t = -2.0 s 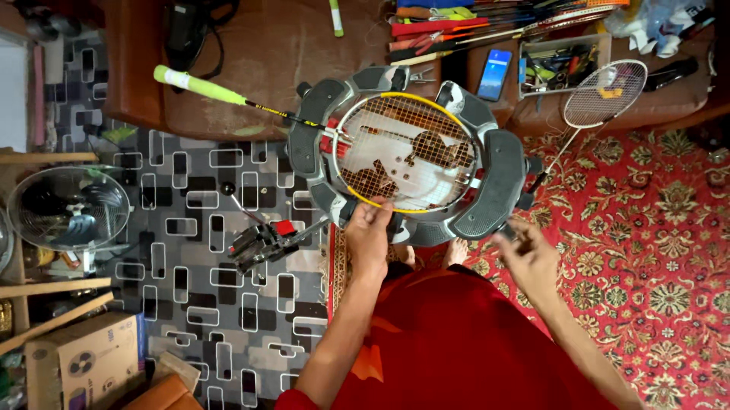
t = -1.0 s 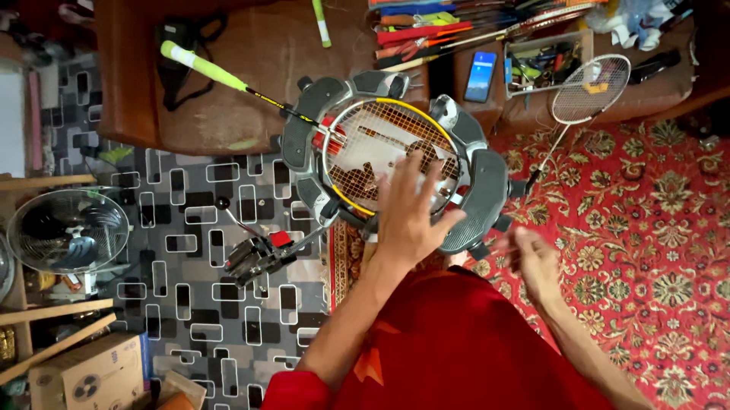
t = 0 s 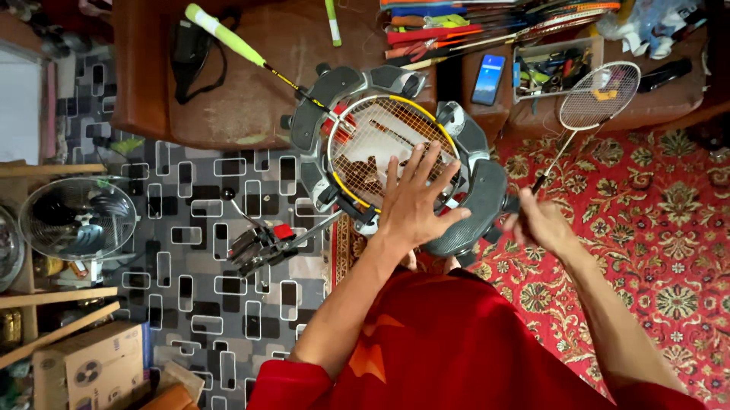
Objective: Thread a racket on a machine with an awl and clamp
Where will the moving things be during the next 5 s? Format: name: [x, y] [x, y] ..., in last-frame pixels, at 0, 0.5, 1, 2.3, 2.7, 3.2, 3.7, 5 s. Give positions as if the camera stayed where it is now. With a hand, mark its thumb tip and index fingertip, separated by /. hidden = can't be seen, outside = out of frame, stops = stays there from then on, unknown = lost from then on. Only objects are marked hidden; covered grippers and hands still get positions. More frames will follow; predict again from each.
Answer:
left hand: [470, 213]/[457, 161] [392, 257]/[382, 249] [380, 280]/[390, 280] [383, 275]/[368, 269] [357, 274]/[374, 278] [378, 276]/[368, 272] [371, 274]/[371, 275] [422, 324]/[404, 305]
right hand: [515, 197]/[511, 239] [486, 245]/[496, 224] [461, 259]/[456, 267] [431, 268]/[441, 266] [444, 256]/[432, 272] [438, 260]/[429, 274] [438, 262]/[433, 282] [502, 195]/[511, 188]

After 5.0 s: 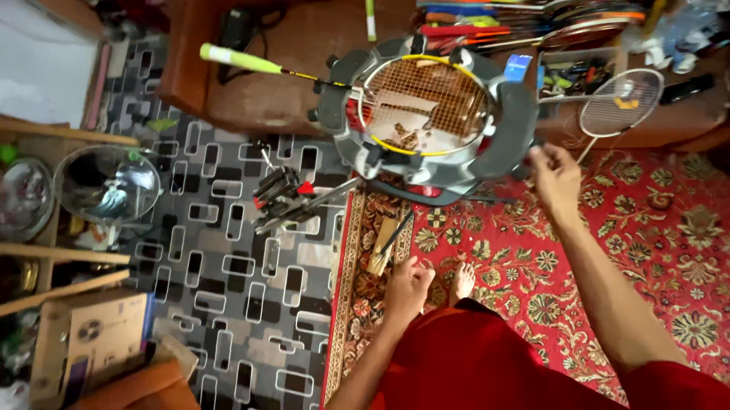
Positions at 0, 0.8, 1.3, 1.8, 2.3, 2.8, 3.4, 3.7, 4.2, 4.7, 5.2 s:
yellow badminton racket with lime grip: [397, 99] [379, 138] [371, 149] [386, 144] [405, 130] stops
gray stringing machine turntable: [424, 116] [393, 131] [393, 134] [401, 131] [410, 121] stops
left hand: [434, 274]/[418, 260] [317, 285]/[306, 257] [372, 320]/[365, 300] [379, 311]/[372, 304] [353, 203]/[374, 214] [357, 203]/[373, 211] [364, 207]/[368, 210] [374, 219]/[363, 212] [371, 219]/[368, 213] [373, 212]/[369, 210] [367, 211]/[366, 211]
right hand: [525, 151]/[534, 149] [367, 225]/[392, 216] [424, 221]/[411, 229] [420, 225]/[421, 227] [446, 215]/[416, 228] [450, 215]/[412, 229] [380, 226]/[405, 224] [377, 234]/[382, 233] [414, 227]/[437, 218] [434, 217]/[428, 221] [442, 216]/[417, 228]

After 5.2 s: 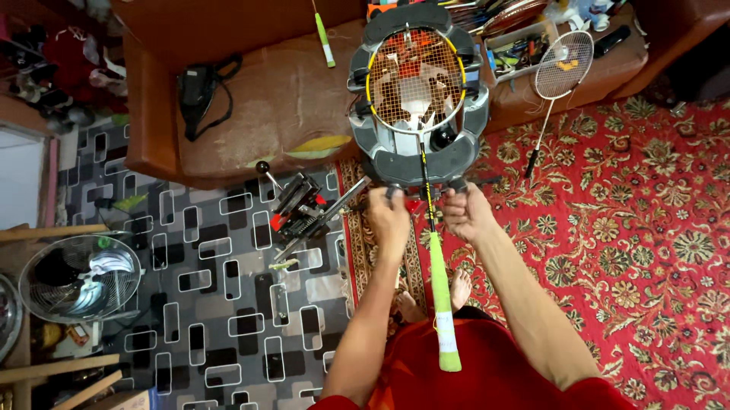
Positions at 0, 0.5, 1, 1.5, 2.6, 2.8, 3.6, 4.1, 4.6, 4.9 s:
yellow badminton racket with lime grip: [417, 101] [417, 101] [417, 101] [417, 101] [417, 101] [417, 101] [404, 107] [402, 96] [405, 106] [410, 115]
gray stringing machine turntable: [417, 95] [417, 95] [417, 95] [417, 95] [417, 95] [417, 95] [408, 98] [414, 91] [426, 100] [430, 109]
left hand: [396, 195]/[395, 194] [394, 191]/[394, 192] [387, 188]/[401, 197] [398, 192]/[399, 197] [391, 189]/[398, 197] [397, 194]/[391, 193] [391, 189]/[375, 195] [342, 182]/[337, 174] [304, 134]/[313, 135] [307, 124]/[310, 118]
right hand: [468, 179]/[450, 195] [458, 173]/[444, 196] [465, 172]/[451, 190] [452, 188]/[461, 201] [450, 188]/[458, 205] [448, 183]/[452, 205] [434, 181]/[416, 198] [493, 149]/[488, 158] [519, 48]/[517, 39] [530, 72]/[532, 72]

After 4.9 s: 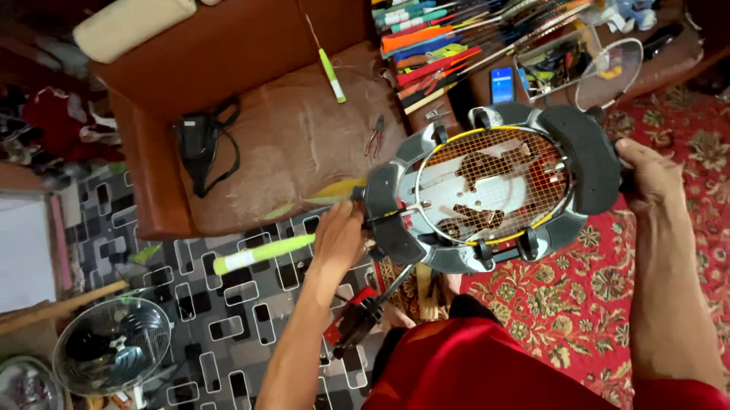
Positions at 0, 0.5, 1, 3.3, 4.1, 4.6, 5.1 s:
yellow badminton racket with lime grip: [468, 194] [493, 172] [483, 160] [468, 236] [491, 161] [476, 158] [440, 155]
gray stringing machine turntable: [493, 188] [511, 187] [493, 189] [473, 251] [496, 195] [484, 189] [452, 182]
orange-handled stringing tool: hidden hidden hidden hidden [282, 199] [387, 263] hidden
left hand: [357, 232]/[358, 222] [282, 197]/[265, 176] [263, 309]/[263, 301] [405, 105]/[402, 104] [290, 216]/[293, 204] [382, 290]/[376, 281] [446, 269]/[438, 268]
right hand: [618, 143]/[619, 140] [567, 204]/[579, 193] [499, 218]/[539, 216] unknown

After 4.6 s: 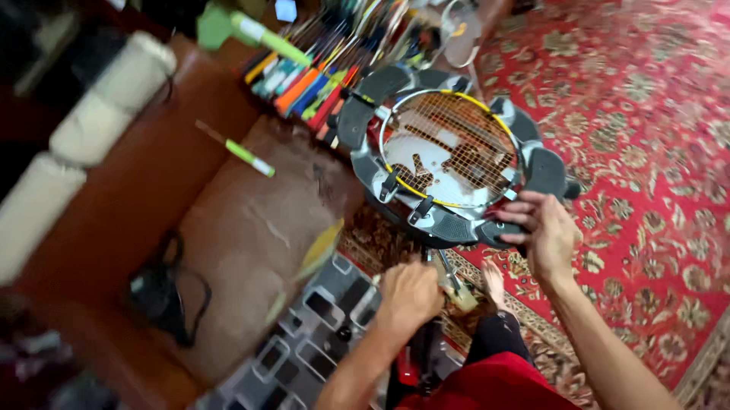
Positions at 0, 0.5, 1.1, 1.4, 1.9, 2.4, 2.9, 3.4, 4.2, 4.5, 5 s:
yellow badminton racket with lime grip: [428, 136] [399, 152] [403, 141] [407, 137] [408, 134] [410, 135] [415, 131] [421, 130] [424, 124] stops
gray stringing machine turntable: [452, 155] [423, 167] [428, 156] [429, 153] [429, 151] [430, 153] [432, 151] [436, 148] [438, 145] stops
orange-handled stringing tool: [428, 262] hidden hidden hidden hidden hidden [457, 244] [476, 257] [493, 258] [499, 255] [500, 257]
left hand: [442, 287]/[429, 285] [477, 234]/[468, 239] [500, 255]/[482, 266] [486, 264]/[493, 257] [472, 243]/[454, 233] [467, 246]/[445, 234] [453, 241]/[445, 230] [454, 232]/[448, 226] [476, 228]/[463, 227] [478, 229]/[463, 221] [493, 226]/[477, 215]
right hand: [556, 195]/[525, 192] [537, 195]/[511, 201] [524, 199]/[506, 204] [517, 207]/[499, 213] [498, 222]/[483, 223] [494, 214]/[482, 214] [495, 216]/[482, 224] [499, 215]/[485, 224] [511, 204]/[495, 213] stops

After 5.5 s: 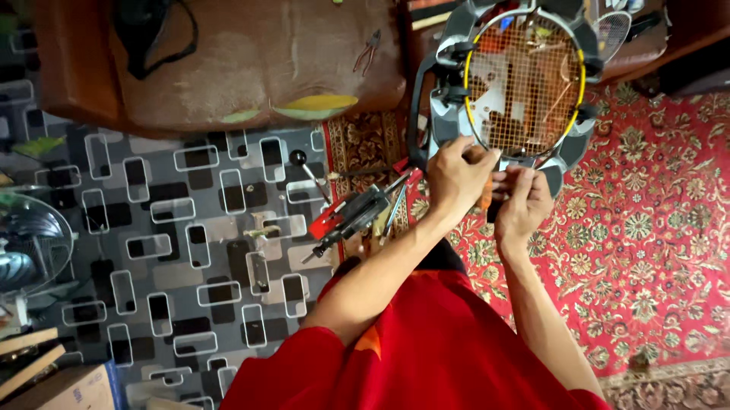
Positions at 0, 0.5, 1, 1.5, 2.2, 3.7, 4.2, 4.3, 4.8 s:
gray stringing machine turntable: [518, 92] [521, 88] [519, 94] [520, 90] [520, 91] [531, 91] stops
orange-handled stringing tool: [487, 190] [473, 184] [461, 194] [487, 209] [506, 182] [526, 185] stops
red-handled cutting pliers: [367, 52] [367, 52] [367, 52] [367, 52] [367, 52] hidden [397, 180] [394, 176] [386, 175]
left hand: [496, 157]/[478, 145] [490, 154]/[480, 145] [481, 167]/[481, 152] [506, 174]/[497, 165] [476, 164]/[468, 145] [475, 157]/[464, 144] [477, 184]/[466, 164] [472, 185]/[459, 164] [474, 181]/[452, 181]
right hand: [532, 169]/[511, 169] [533, 167]/[512, 169] [538, 166]/[519, 168] [499, 183]/[496, 187] [497, 180]/[494, 179] [519, 191]/[517, 180] [517, 190]/[515, 176] stops

